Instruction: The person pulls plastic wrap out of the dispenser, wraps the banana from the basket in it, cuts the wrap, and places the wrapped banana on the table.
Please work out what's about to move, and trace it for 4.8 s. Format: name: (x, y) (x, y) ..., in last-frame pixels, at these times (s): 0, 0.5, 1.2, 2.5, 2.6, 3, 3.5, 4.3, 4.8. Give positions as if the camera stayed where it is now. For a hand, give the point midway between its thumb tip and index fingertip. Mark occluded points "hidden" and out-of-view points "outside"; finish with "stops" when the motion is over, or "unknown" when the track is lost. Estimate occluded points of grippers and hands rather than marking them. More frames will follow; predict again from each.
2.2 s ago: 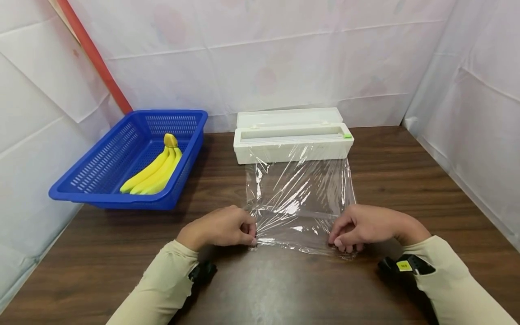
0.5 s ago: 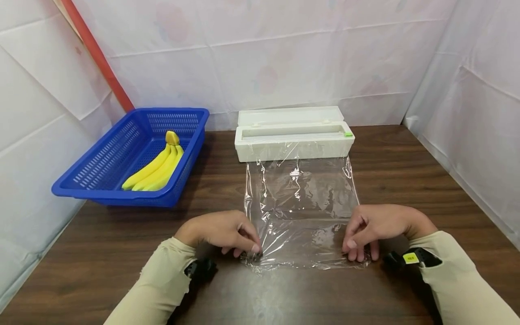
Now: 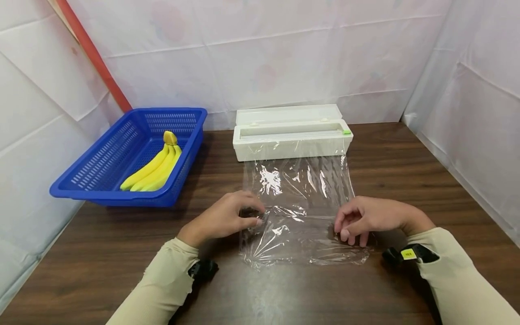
left hand: (257, 220) (254, 220) (250, 207) (221, 184) (219, 179) (209, 171) (194, 166) (169, 156) (150, 162)
right hand: (336, 235) (331, 219) (335, 193) stops

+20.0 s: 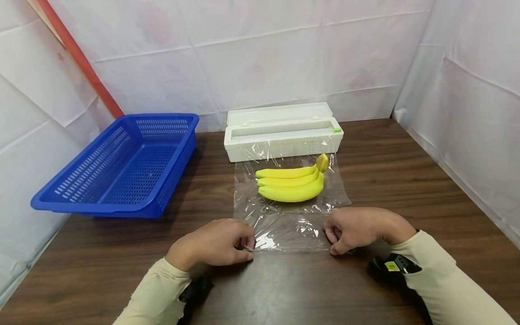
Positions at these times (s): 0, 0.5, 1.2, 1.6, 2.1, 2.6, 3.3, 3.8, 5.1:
clear plastic wrap sheet: (291, 206) (291, 203) (289, 194) (288, 189) (287, 184) (290, 182) (291, 178) (292, 174) (292, 173)
left hand: (243, 256) (243, 228) (233, 206) (230, 202) (230, 195) (237, 200) (233, 184) (244, 171) (244, 160)
right hand: (331, 248) (327, 232) (322, 234) (325, 216) (328, 193) (334, 183) (338, 176) (341, 171) (337, 174)

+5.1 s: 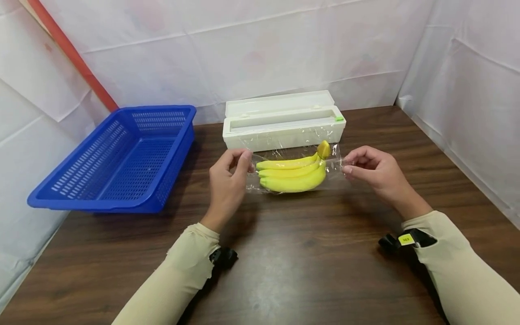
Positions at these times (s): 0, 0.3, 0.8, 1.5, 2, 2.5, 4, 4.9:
left hand: (243, 154) (242, 151) (242, 152) (247, 156) (253, 167) (252, 151) (278, 151) (276, 145)
right hand: (340, 166) (342, 165) (346, 158) (349, 154) (349, 153) (346, 149) (346, 145) (341, 147)

